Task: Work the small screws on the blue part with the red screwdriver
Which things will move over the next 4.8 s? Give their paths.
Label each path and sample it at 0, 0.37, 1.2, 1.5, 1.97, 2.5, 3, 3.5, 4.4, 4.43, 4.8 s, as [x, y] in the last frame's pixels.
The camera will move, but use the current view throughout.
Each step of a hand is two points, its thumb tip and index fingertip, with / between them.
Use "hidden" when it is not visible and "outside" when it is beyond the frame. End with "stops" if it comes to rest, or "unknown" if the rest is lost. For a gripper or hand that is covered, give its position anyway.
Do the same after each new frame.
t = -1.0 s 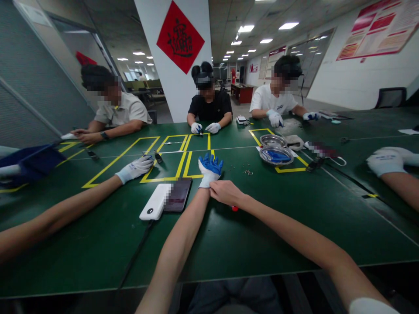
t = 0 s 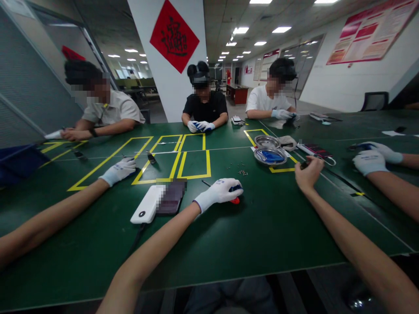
small dark part with metal tip: [305, 164] [307, 163] [224, 181] [218, 174] [217, 173] [215, 170] [217, 171] [217, 170] [216, 169] stops
left hand: [243, 192]/[242, 190] [235, 189]/[236, 189] [231, 188]/[228, 181] [223, 182]/[224, 173] [222, 179]/[223, 172] [223, 174]/[221, 170] [223, 176]/[222, 170] [223, 176]/[222, 169] [222, 174]/[219, 170] [222, 174]/[219, 169] [221, 173]/[217, 167]
right hand: [298, 163]/[306, 157] [300, 165]/[308, 162] [239, 170]/[237, 168] [225, 168]/[225, 168] [227, 168]/[226, 169] [227, 167]/[226, 169] [225, 170]/[225, 171] [226, 172]/[223, 172] [233, 162]/[232, 160] [233, 162]/[232, 161] [228, 163]/[230, 163]

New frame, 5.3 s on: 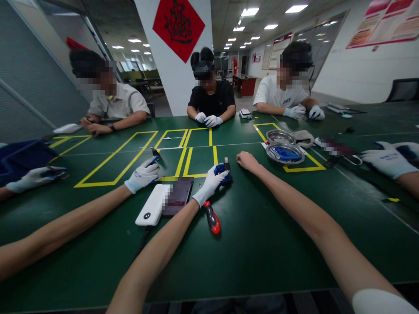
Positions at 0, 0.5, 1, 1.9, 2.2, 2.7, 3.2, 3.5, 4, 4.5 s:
right hand: [238, 162]/[237, 162] [234, 163]/[234, 163] [232, 166]/[232, 168] [234, 165]/[234, 167] [233, 166]/[233, 168] [235, 166]/[235, 168] [234, 169]/[233, 171] [234, 168]/[233, 170] [233, 172]/[229, 170] [233, 169]/[232, 169]

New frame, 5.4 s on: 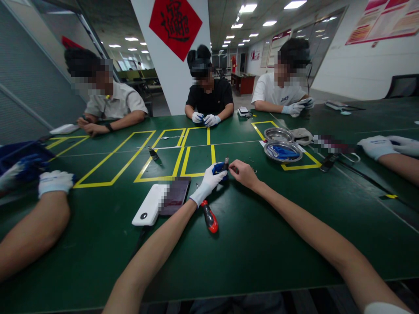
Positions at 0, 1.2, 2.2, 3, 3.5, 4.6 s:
red and black screwdriver: [209, 215] [209, 215] [209, 215] [209, 215] [209, 215] [261, 163]
small dark part with metal tip: [225, 168] [224, 168] [224, 167] [224, 168] [223, 167] [215, 170]
right hand: [231, 169]/[230, 170] [229, 169]/[228, 169] [230, 171]/[227, 169] [231, 170]/[227, 169] [231, 171]/[227, 168] [265, 162]/[273, 156]

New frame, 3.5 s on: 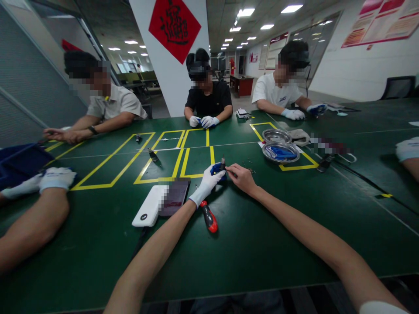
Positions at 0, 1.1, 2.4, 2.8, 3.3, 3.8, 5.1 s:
red and black screwdriver: [208, 215] [259, 163] [254, 171] stops
small dark part with metal tip: [222, 168] [214, 171] [217, 172] stops
right hand: [230, 172]/[225, 169] [263, 163]/[271, 157] [258, 173]/[265, 167] stops

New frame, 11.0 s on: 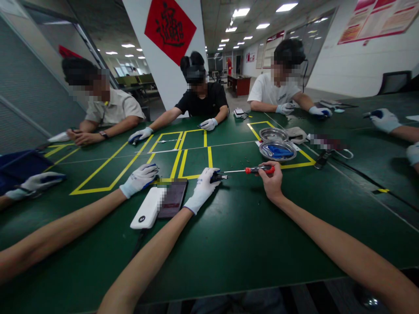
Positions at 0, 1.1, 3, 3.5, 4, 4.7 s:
small dark part with metal tip: [217, 177] [218, 177] [156, 151] [133, 162] [136, 165] [136, 165]
left hand: [218, 181]/[220, 171] [219, 181]/[220, 173] [166, 154]/[161, 152] [143, 165]/[135, 165] [125, 160]/[113, 158] [183, 165]/[180, 156]

